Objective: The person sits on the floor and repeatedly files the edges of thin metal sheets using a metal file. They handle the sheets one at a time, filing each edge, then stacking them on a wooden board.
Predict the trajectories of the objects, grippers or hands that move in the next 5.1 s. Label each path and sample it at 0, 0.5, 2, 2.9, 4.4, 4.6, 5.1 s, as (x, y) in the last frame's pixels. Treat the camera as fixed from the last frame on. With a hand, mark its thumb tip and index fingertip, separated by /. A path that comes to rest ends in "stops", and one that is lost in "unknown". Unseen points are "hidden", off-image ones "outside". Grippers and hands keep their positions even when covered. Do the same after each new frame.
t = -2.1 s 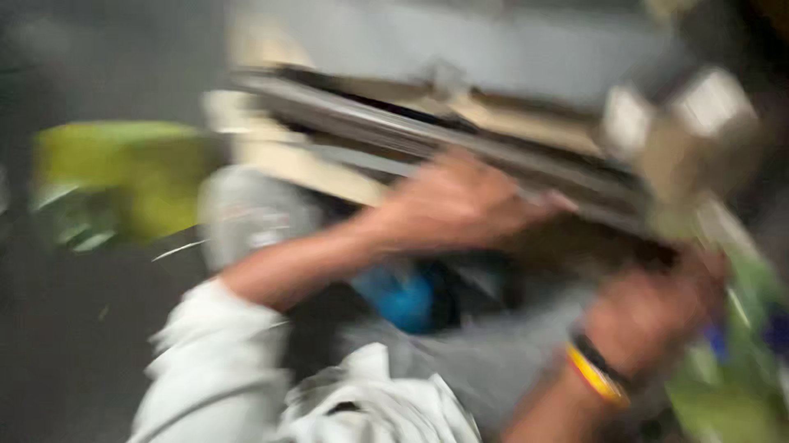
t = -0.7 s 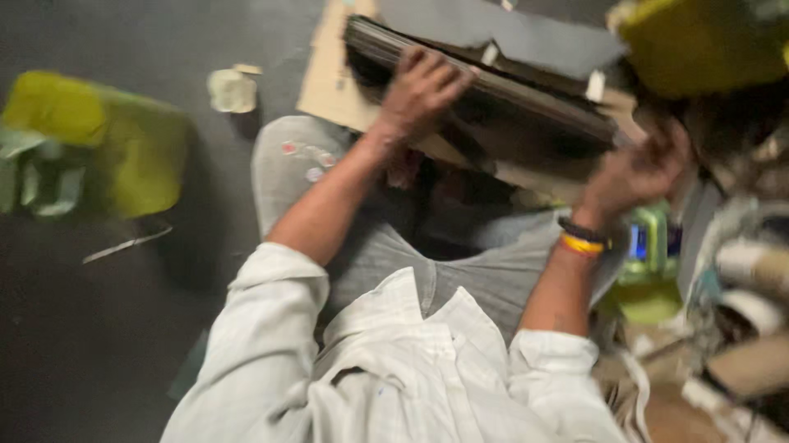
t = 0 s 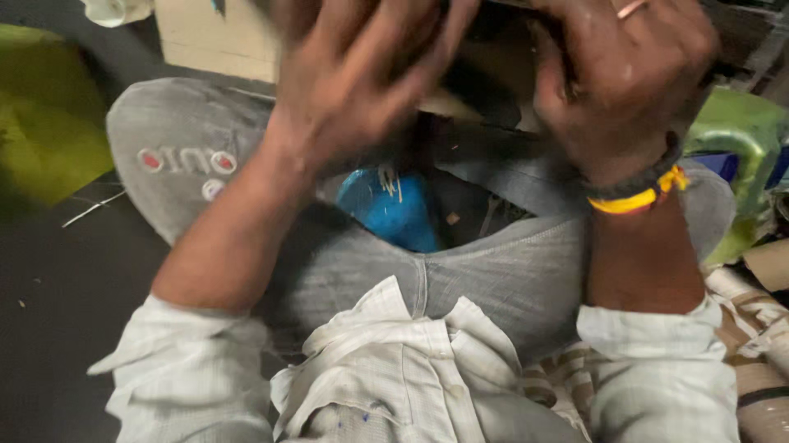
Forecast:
dark metal file with pointed blade: (469, 89) hidden (266, 124) (260, 123) (388, 205) stops
thin grey notched metal sheet: (493, 18) (453, 8) (485, 32) (497, 44) (435, 44) (436, 42) (436, 37)
left hand: (416, 60)/(450, 22) (422, 107)/(419, 95) (384, 31)/(377, 8) (386, 21)/(383, 1) (431, 67)/(434, 49) (428, 76)/(436, 51) (426, 79)/(433, 57)
right hand: (566, 46)/(554, 19) (597, 54)/(596, 25) (599, 76)/(596, 44) (605, 85)/(596, 58) (568, 52)/(566, 28) (560, 48)/(565, 34) (558, 42)/(560, 31)

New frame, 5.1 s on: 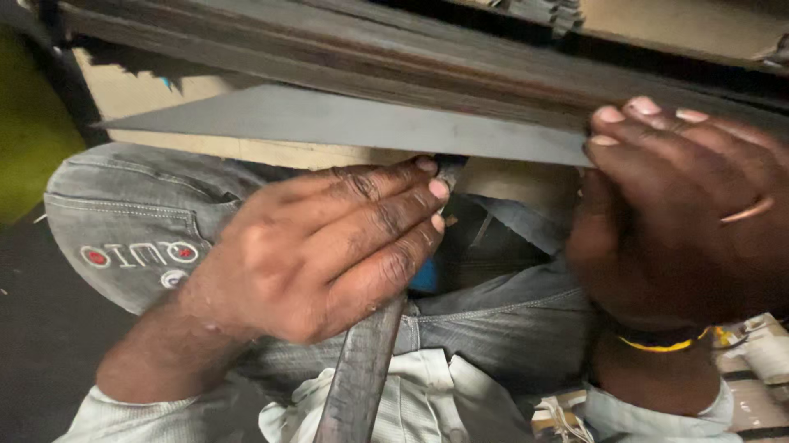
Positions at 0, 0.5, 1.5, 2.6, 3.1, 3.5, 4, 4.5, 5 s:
dark metal file with pointed blade: (378, 314) (383, 313) (408, 246) (479, 123) stops
thin grey notched metal sheet: (432, 130) (483, 89) (495, 159) (544, 54) (552, 44) (583, 83) (643, 74) hidden hidden
left hand: (417, 242)/(426, 214) (398, 222)/(412, 206) (374, 318)/(369, 265) (322, 45)/outside (316, 14)/outside (374, 0)/outside (411, 31)/outside outside outside
right hand: (597, 158)/(601, 149) (646, 156)/(631, 125) (653, 230)/(649, 228) (654, 93)/outside (651, 84)/outside (673, 131)/outside (709, 133)/outside (743, 186)/outside (747, 197)/outside

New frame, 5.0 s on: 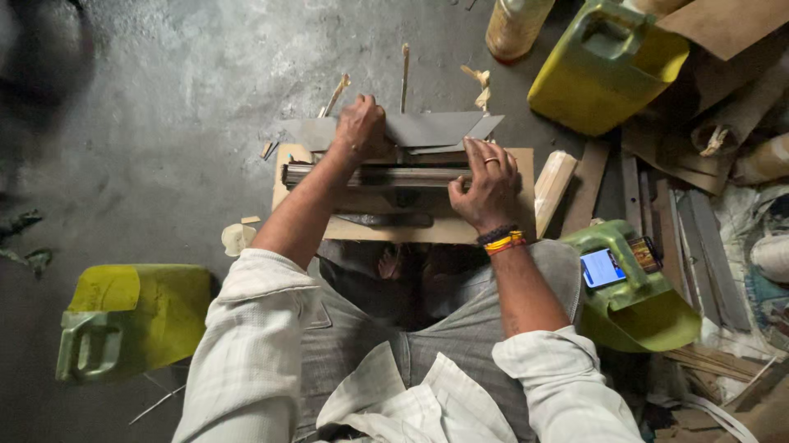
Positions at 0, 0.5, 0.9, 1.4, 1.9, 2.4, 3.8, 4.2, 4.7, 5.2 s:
thin grey notched metal sheet: (394, 129) (399, 131) (392, 165) (392, 171) (343, 151) (349, 172) (320, 166) stops
left hand: (385, 143)/(373, 123) (394, 139)/(399, 124) (368, 168)/(383, 141) (336, 161)/(348, 134) (277, 199)/(225, 194) (271, 184)/(239, 183) (266, 191)/(245, 191) (266, 192)/(245, 191) (269, 196)/(246, 192) (274, 214)/(250, 190)
right hand: (461, 177)/(466, 136) (440, 180)/(455, 142) (422, 173)/(418, 145) (412, 190)/(401, 168) (363, 166)/(359, 153) (361, 180)/(370, 173) (358, 179)/(370, 176) (363, 178)/(371, 174) (354, 178)/(359, 176) (349, 178)/(352, 174)

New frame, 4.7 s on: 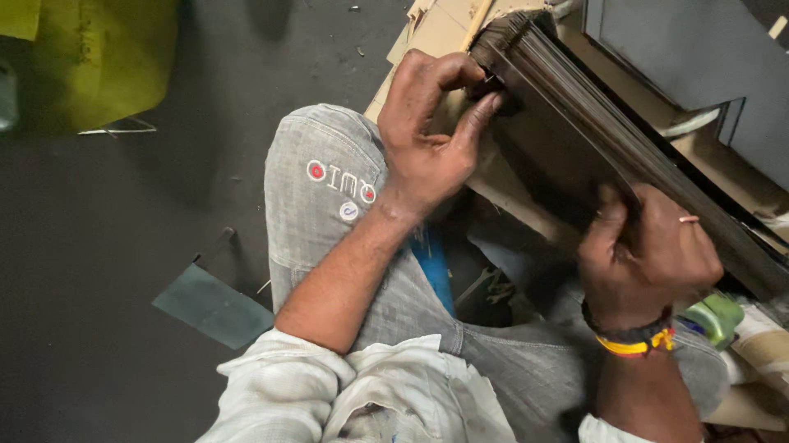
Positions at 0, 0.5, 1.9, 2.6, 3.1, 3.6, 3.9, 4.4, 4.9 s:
dark metal file with pointed blade: hidden hidden hidden hidden (546, 270) (615, 218) (600, 198) (605, 183) (624, 264)
thin grey notched metal sheet: (616, 176) (615, 176) (604, 222) (651, 276) (617, 227) (604, 208) (589, 206) (574, 202) (573, 203)
left hand: (492, 97)/(473, 65) (471, 136)/(483, 76) outside (505, 164)/(495, 145) (504, 265)/(544, 246) (580, 211)/(585, 180) (565, 199)/(570, 165) (557, 195)/(566, 164) (586, 236)/(597, 230)
right hand: (619, 199)/(627, 201) (616, 195)/(628, 197) (629, 279)/(641, 274) (660, 326)/(674, 314) (661, 309)/(686, 284) (671, 296)/(688, 274) (669, 299)/(683, 270) (663, 296)/(676, 266) (663, 296)/(678, 264)

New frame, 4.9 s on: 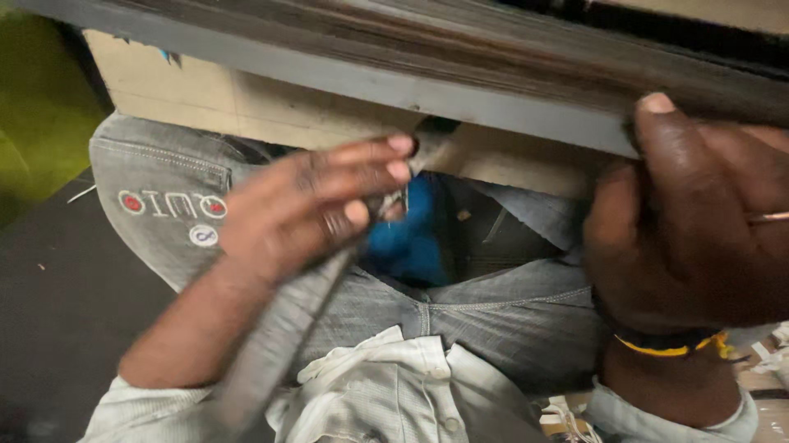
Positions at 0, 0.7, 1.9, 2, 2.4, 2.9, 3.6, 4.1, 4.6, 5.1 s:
dark metal file with pointed blade: (323, 281) (369, 296) (141, 342) (274, 319) (449, 281) stops
thin grey notched metal sheet: (444, 101) (465, 105) (540, 113) (550, 128) (523, 191) (501, 68) (528, 72) hidden hidden hidden
thin grey notched metal sheet: (649, 181) (649, 181) (649, 181) (649, 181) (649, 181) (649, 181) (649, 181) outside outside outside
left hand: (386, 191)/(390, 175) (414, 206)/(412, 198) (265, 303)/(288, 234) (324, 301)/(336, 242) (309, 185)/(327, 185) outside outside outside (577, 11)/outside (439, 272)/(529, 282)
right hand: (664, 177)/(653, 121) (656, 184)/(660, 126) (656, 206)/(675, 148) (654, 214)/(668, 166) (671, 232)/(693, 230) (689, 170)/(692, 163) (676, 155)/(700, 132) (701, 247)/(763, 235) (717, 267)/outside (651, 284)/(647, 242)

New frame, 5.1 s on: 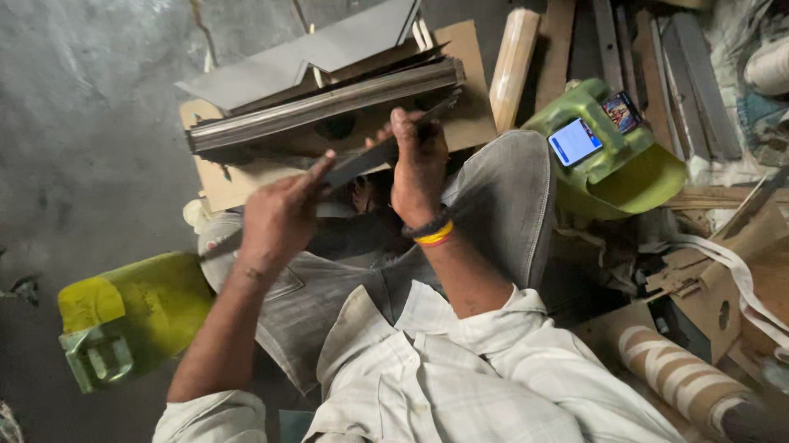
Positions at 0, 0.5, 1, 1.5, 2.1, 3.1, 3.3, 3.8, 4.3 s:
thin grey notched metal sheet: (339, 172) (358, 94) (369, 164) (370, 168) (378, 157) (382, 141) (382, 128) (350, 119) (315, 158)
left hand: (319, 192)/(330, 149) (366, 175)/(390, 143) (390, 185)/(406, 152) (387, 183)/(398, 145) (398, 169)/(404, 129) (386, 152)/(412, 122) (387, 155)/(415, 116) (350, 153)/(364, 117) (288, 210)/(282, 180)
right hand: (406, 116)/(411, 111) (463, 125)/(484, 117) (473, 127)/(487, 120) (474, 122)/(489, 118) (462, 121)/(483, 115) (511, 106)/(508, 98) (535, 93)/(532, 82) (512, 98)/(516, 90) (516, 72)/(518, 75)

